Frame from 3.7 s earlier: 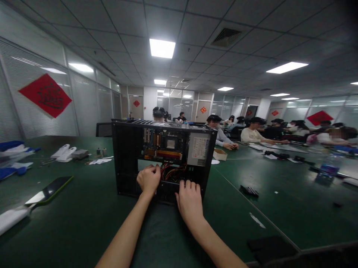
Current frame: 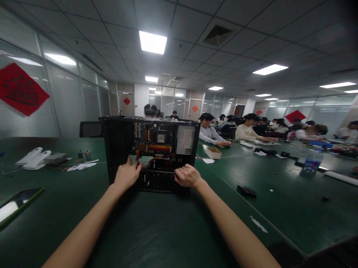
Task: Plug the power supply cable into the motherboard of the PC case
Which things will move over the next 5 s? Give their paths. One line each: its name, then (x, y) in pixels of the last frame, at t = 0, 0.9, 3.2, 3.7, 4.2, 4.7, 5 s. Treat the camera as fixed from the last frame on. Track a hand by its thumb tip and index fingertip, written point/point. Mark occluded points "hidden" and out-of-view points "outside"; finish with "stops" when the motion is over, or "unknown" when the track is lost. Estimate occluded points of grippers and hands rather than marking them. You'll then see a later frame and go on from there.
left hand: (140, 166)/(140, 163) (147, 171)/(137, 171) unknown
right hand: (175, 175)/(178, 175) (169, 171)/(178, 171) (165, 177)/(178, 175) (165, 178)/(178, 176) (165, 174)/(177, 172) stops

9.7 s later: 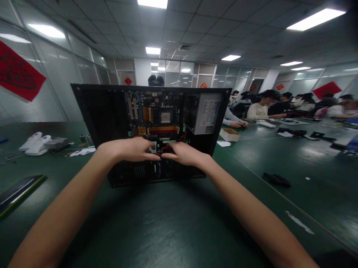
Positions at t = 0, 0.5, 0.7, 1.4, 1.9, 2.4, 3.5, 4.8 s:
multicolored power cable bundle with connector: (162, 150) (155, 150) (157, 133) (165, 134) (169, 143) (171, 144) (168, 138) (175, 127)
left hand: (160, 159)/(154, 154) (151, 151)/(155, 138) (153, 149)/(159, 132) (159, 141)/(164, 128) (167, 154)/(176, 139) (167, 152)/(180, 132) (163, 148)/(174, 124) (161, 126)/(167, 108)
right hand: (163, 157)/(166, 151) (148, 148)/(157, 150) (157, 129)/(166, 141) (177, 144)/(181, 148) (173, 153)/(184, 162) (169, 143)/(174, 156) (165, 148)/(167, 147) (168, 123)/(165, 113)

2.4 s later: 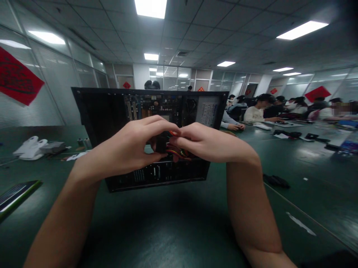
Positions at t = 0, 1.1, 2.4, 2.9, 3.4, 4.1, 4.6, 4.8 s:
multicolored power cable bundle with connector: (171, 145) (168, 139) (174, 128) (175, 129) (174, 130) (164, 134) (164, 147) (165, 149)
left hand: (167, 153)/(180, 133) (163, 149)/(174, 125) (161, 127)/(167, 109) (164, 128)/(166, 111) (164, 129)/(168, 110) (157, 124)/(160, 119) (159, 140)/(161, 140) (158, 142)/(161, 143)
right hand: (169, 144)/(174, 156) (166, 149)/(167, 148) (169, 123)/(165, 114) (168, 121)/(166, 110) (168, 119)/(167, 104) (170, 124)/(159, 119) (173, 140)/(171, 138) (172, 144)/(170, 142)

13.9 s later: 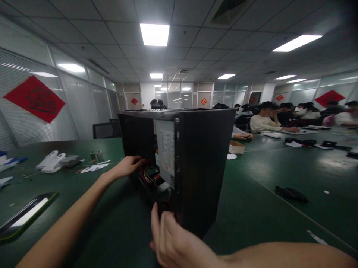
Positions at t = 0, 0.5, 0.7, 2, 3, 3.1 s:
black open PC case: (175, 167) (176, 155) (174, 155) (171, 156) stops
multicolored power cable bundle with connector: (149, 174) (149, 174) (149, 174) (166, 173) (184, 153) (185, 154)
left hand: (146, 162)/(141, 169) (159, 177)/(152, 178) (154, 180)/(154, 183) unknown
right hand: (145, 245)/(154, 215) (202, 181)/(210, 183) (209, 177)/(216, 179) (165, 178)/(163, 172) (181, 168)/(187, 167) (182, 170)/(187, 168)

